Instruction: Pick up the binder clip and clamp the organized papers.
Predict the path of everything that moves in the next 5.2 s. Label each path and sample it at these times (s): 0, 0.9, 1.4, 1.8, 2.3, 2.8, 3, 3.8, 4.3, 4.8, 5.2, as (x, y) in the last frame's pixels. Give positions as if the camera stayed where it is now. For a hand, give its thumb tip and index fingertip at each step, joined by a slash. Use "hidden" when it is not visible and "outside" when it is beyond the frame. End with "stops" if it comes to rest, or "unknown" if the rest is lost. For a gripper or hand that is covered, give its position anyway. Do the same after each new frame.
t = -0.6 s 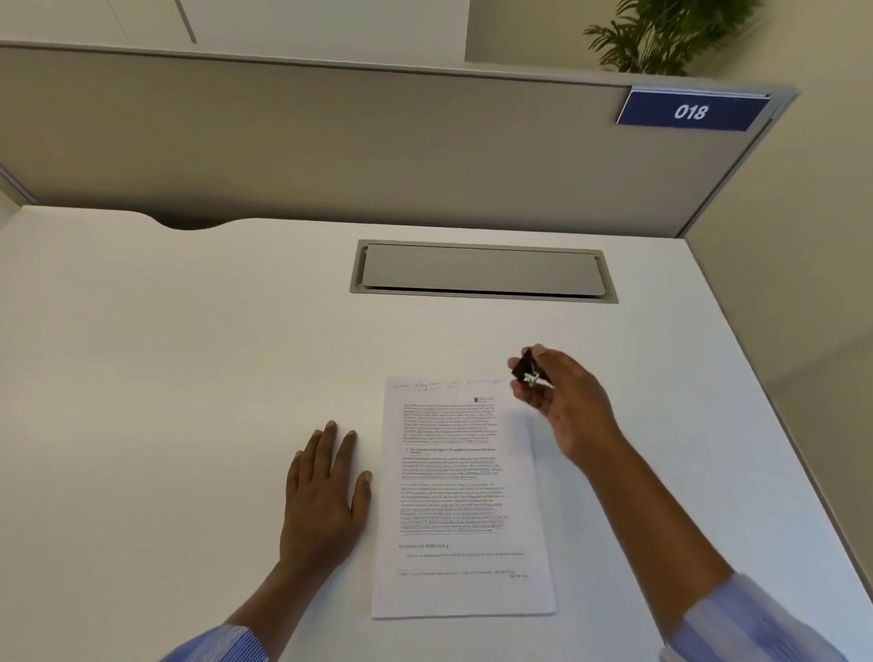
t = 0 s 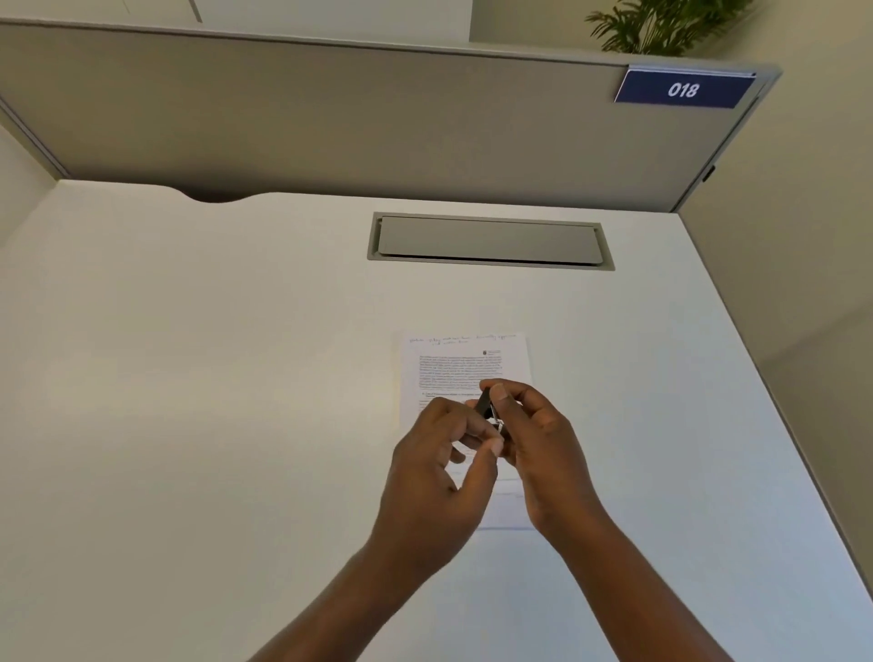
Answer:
black binder clip: (491, 412) (475, 426) (469, 426) (469, 425) (468, 420) (458, 411) (461, 412) (452, 430) (461, 450) (451, 444) (436, 427)
left hand: (493, 442)/(495, 437) (433, 433)/(449, 439) (464, 437)/(465, 440) (465, 436)/(467, 443) (465, 445)/(467, 443) (458, 435)/(452, 439) (459, 450)/(458, 451) (424, 469)/(429, 469) (416, 456)/(424, 463) (420, 440)/(433, 443) (428, 434)/(447, 433)
right hand: (498, 389)/(482, 383) (486, 402)/(461, 398) (474, 403)/(454, 402) (474, 400)/(456, 398) (475, 396)/(456, 394) (461, 430)/(451, 384) (469, 438)/(453, 383) (485, 438)/(444, 400) (470, 443)/(442, 423) (466, 443)/(456, 435) (452, 438)/(454, 407)

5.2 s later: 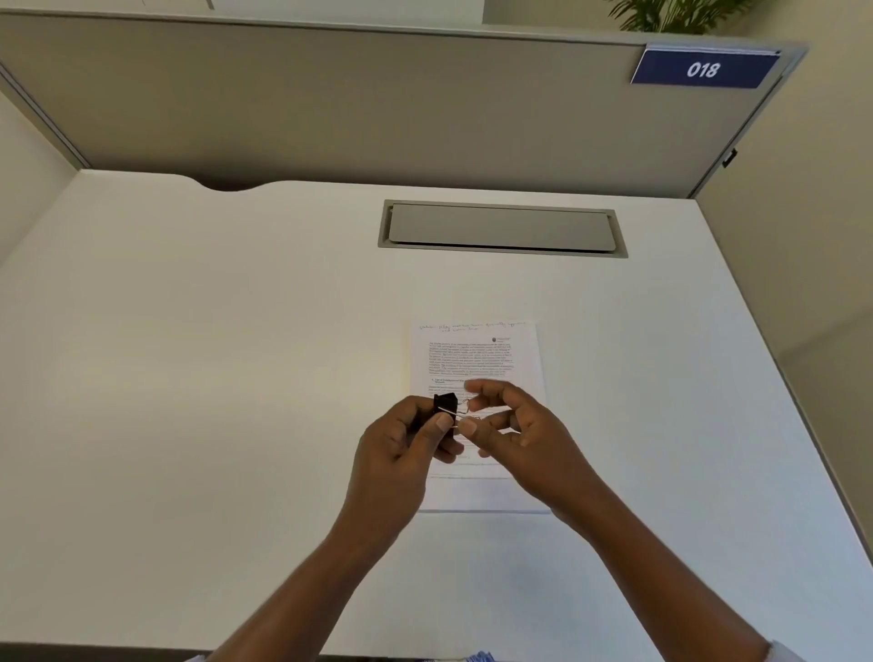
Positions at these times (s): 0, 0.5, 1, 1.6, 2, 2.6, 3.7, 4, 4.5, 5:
black binder clip: (445, 410) (510, 392) (508, 398) (507, 397) (507, 399) (497, 400) (498, 384) (496, 381) (413, 279) (357, 280)
stack of printed papers: (476, 410) (476, 410) (476, 410) (481, 408) (480, 411) (455, 418) (416, 438) (416, 438) (435, 401) (397, 366)
left hand: (437, 416)/(456, 415) (450, 372)/(429, 337) (444, 365)/(427, 314) (419, 324)/(437, 317) (418, 326)/(430, 320) (402, 332)/(414, 335) (482, 354)/(479, 366) (481, 353)/(480, 363) (386, 287)/(389, 300) (332, 421)/(331, 422)
right hand: (461, 420)/(463, 391) (519, 402)/(505, 406) (515, 404)/(503, 414) (516, 404)/(503, 413) (514, 405)/(503, 415) (505, 405)/(503, 411) (510, 385)/(517, 389) (508, 386)/(517, 374) (482, 441)/(475, 428) (451, 389)/(445, 377)

